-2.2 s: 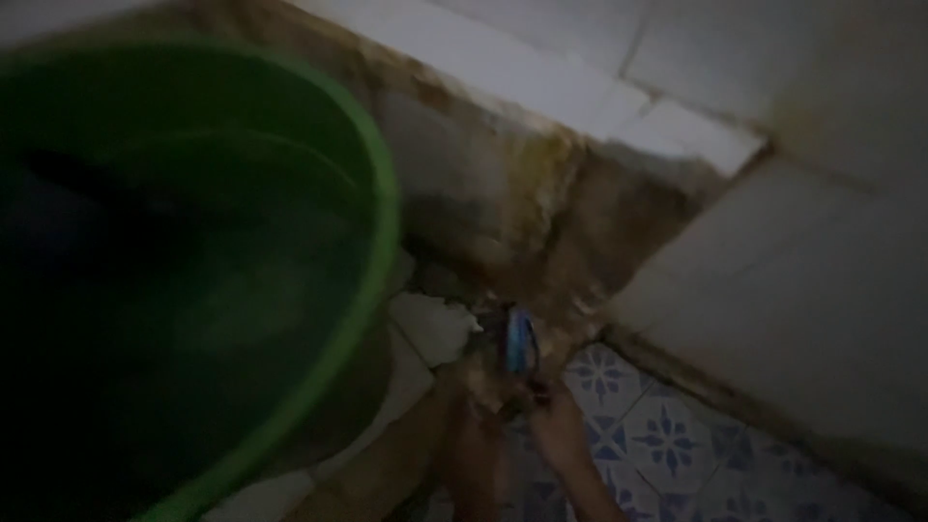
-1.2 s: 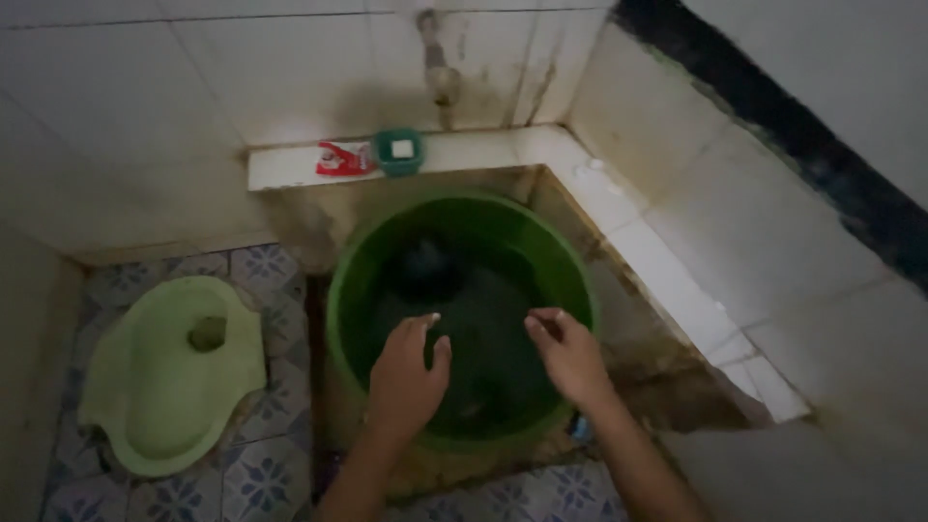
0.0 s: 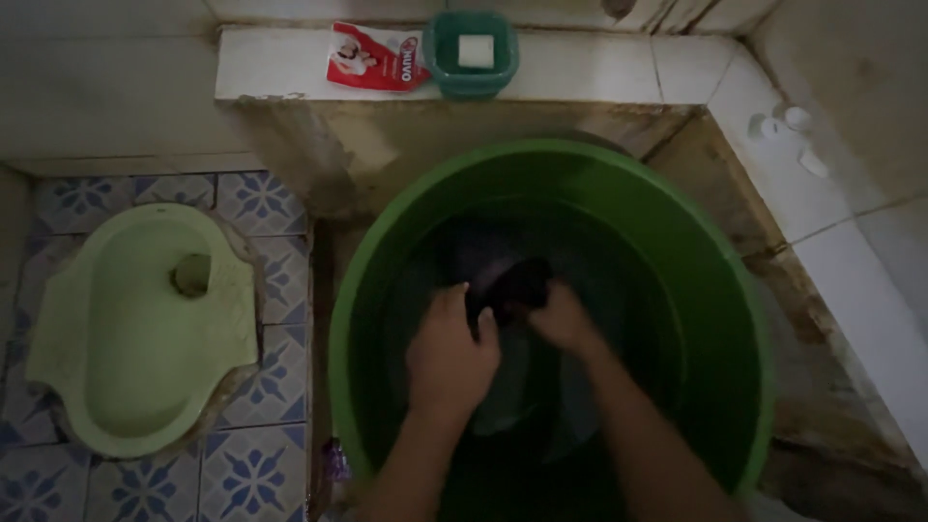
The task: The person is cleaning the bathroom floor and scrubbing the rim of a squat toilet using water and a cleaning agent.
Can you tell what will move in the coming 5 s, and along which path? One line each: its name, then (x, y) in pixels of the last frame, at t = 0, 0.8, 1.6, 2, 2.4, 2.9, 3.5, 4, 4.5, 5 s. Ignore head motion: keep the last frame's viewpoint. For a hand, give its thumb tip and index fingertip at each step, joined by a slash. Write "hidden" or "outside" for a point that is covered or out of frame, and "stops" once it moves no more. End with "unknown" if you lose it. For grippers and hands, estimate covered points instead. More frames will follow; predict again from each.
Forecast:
black plastic water dipper: (493, 276) (503, 330) outside outside outside outside outside outside outside outside
left hand: (485, 309)/(465, 284) (471, 346)/(452, 327) outside/(806, 472) outside outside outside outside outside outside outside
right hand: (532, 314)/(531, 292) (535, 375)/(537, 385) outside outside outside outside outside outside outside outside

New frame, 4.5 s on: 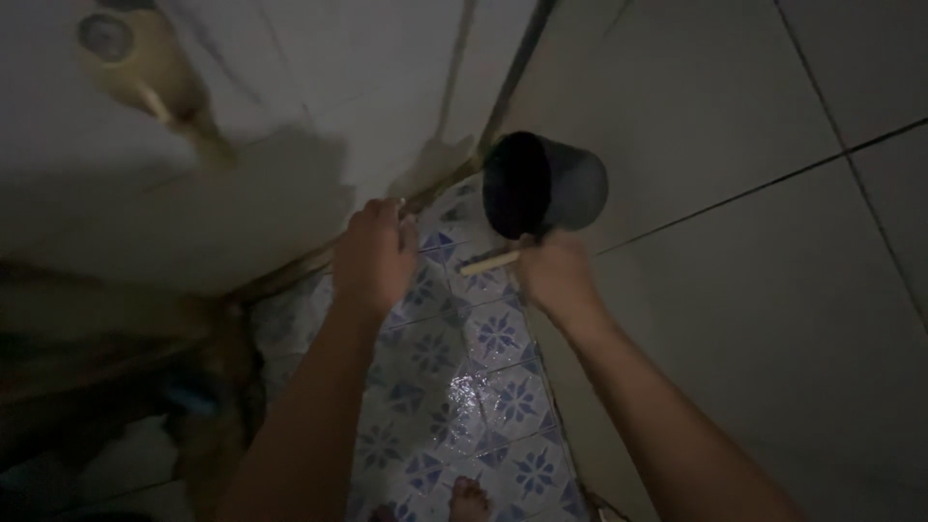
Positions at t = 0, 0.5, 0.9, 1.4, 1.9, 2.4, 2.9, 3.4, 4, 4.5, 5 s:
black plastic water dipper: (542, 186) (417, 190) (485, 156) (354, 253) outside outside outside outside outside outside outside
left hand: (409, 224)/(396, 204) (325, 244)/(312, 225) (329, 262)/(312, 242) (278, 318)/(262, 301) outside outside outside outside outside outside outside
right hand: (510, 246)/(524, 258) (423, 261)/(437, 263) (503, 253)/(510, 238) (378, 305)/(407, 321) outside/(121, 487) outside outside outside outside outside outside

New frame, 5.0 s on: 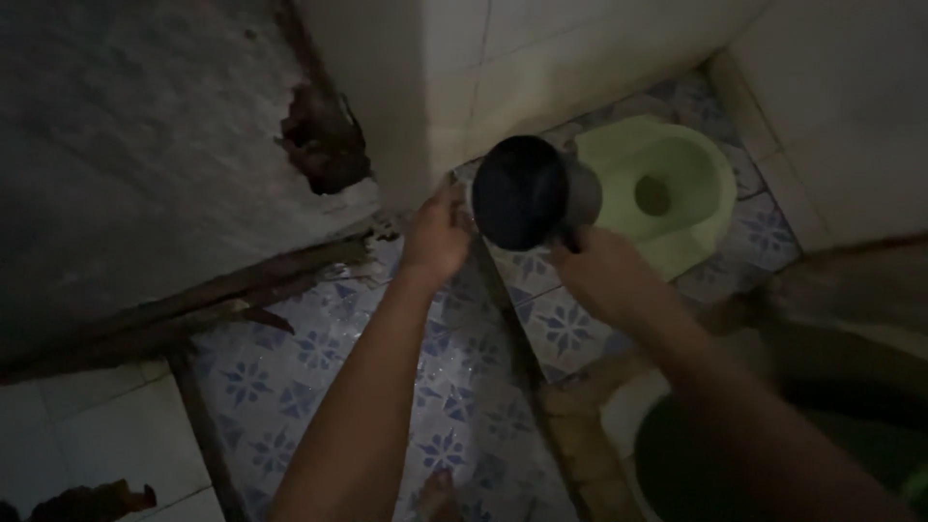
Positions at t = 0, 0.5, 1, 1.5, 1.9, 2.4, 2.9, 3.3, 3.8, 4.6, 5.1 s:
black plastic water dipper: (532, 194) (497, 193) (383, 222) (474, 271) (925, 453) outside outside outside outside (759, 408) (456, 342)
left hand: (460, 222)/(460, 204) (417, 227)/(419, 223) (350, 282)/(348, 259) (375, 316)/(374, 301) (493, 356)/(492, 344) outside outside outside outside (664, 382)/(658, 361) (340, 403)/(342, 387)
right hand: (553, 251)/(571, 272) (516, 266)/(538, 272) (438, 337)/(456, 321) (524, 386)/(537, 377) (781, 506)/(807, 500) outside outside outside outside (814, 519)/(784, 505) (493, 405)/(515, 425)

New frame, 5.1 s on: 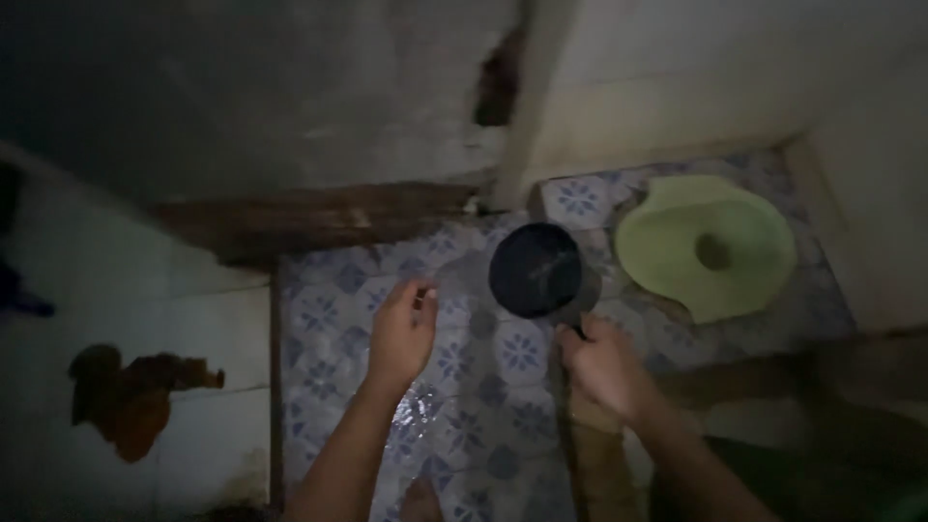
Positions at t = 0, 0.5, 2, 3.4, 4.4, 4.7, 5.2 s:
black plastic water dipper: (541, 271) (428, 253) (318, 313) outside outside outside (855, 510)
left hand: (434, 293)/(435, 286) (340, 319)/(343, 310) (281, 372)/(283, 360) outside outside outside (791, 378)/(785, 370)
right hand: (560, 330)/(573, 354) (438, 297)/(454, 318) (385, 376)/(390, 362) outside outside outside outside

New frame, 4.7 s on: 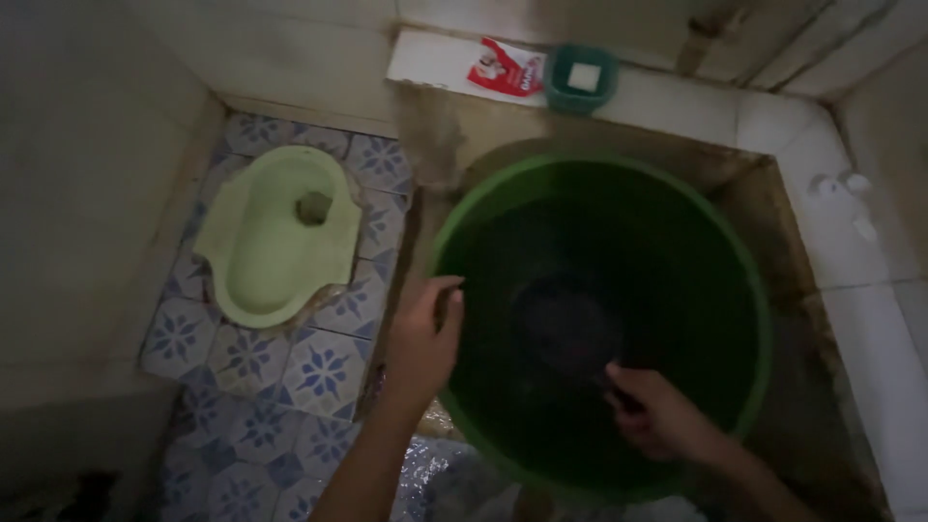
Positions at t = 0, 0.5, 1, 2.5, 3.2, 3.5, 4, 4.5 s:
black plastic water dipper: (566, 331) (326, 415) (143, 509) (282, 499) outside outside outside outside
left hand: (462, 296)/(458, 282) (235, 380)/(242, 367) (70, 498)/(80, 480) outside/(160, 505) outside outside outside outside
right hand: (614, 369)/(627, 406) (395, 452)/(427, 491) outside outside outside outside outside outside

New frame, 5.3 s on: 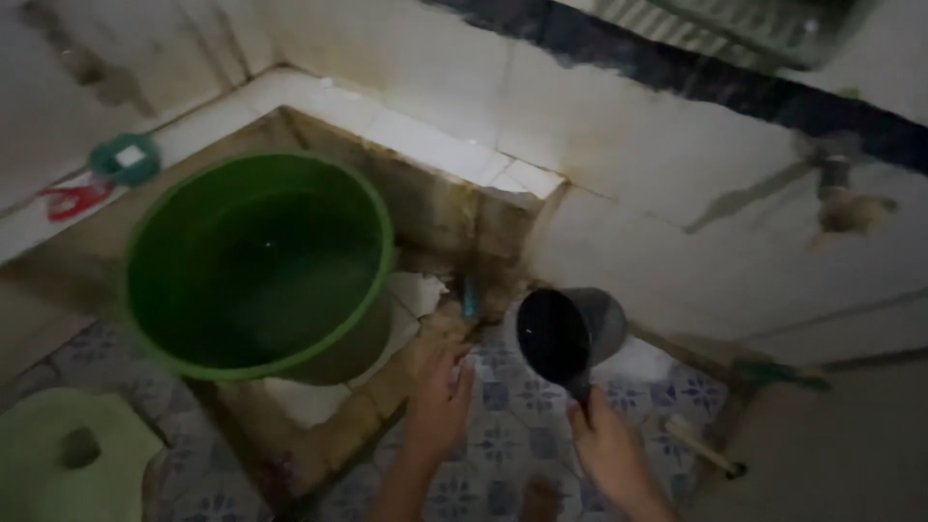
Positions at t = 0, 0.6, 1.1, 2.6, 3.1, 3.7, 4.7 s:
black plastic water dipper: (568, 334) (320, 248) (335, 266) (64, 495) outside outside outside
left hand: (470, 358)/(469, 351) (254, 407)/(268, 402) (146, 358)/(139, 353) outside outside outside outside
right hand: (576, 408)/(584, 413) (342, 290)/(369, 291) (366, 303)/(372, 299) (128, 448)/(158, 421) outside outside outside

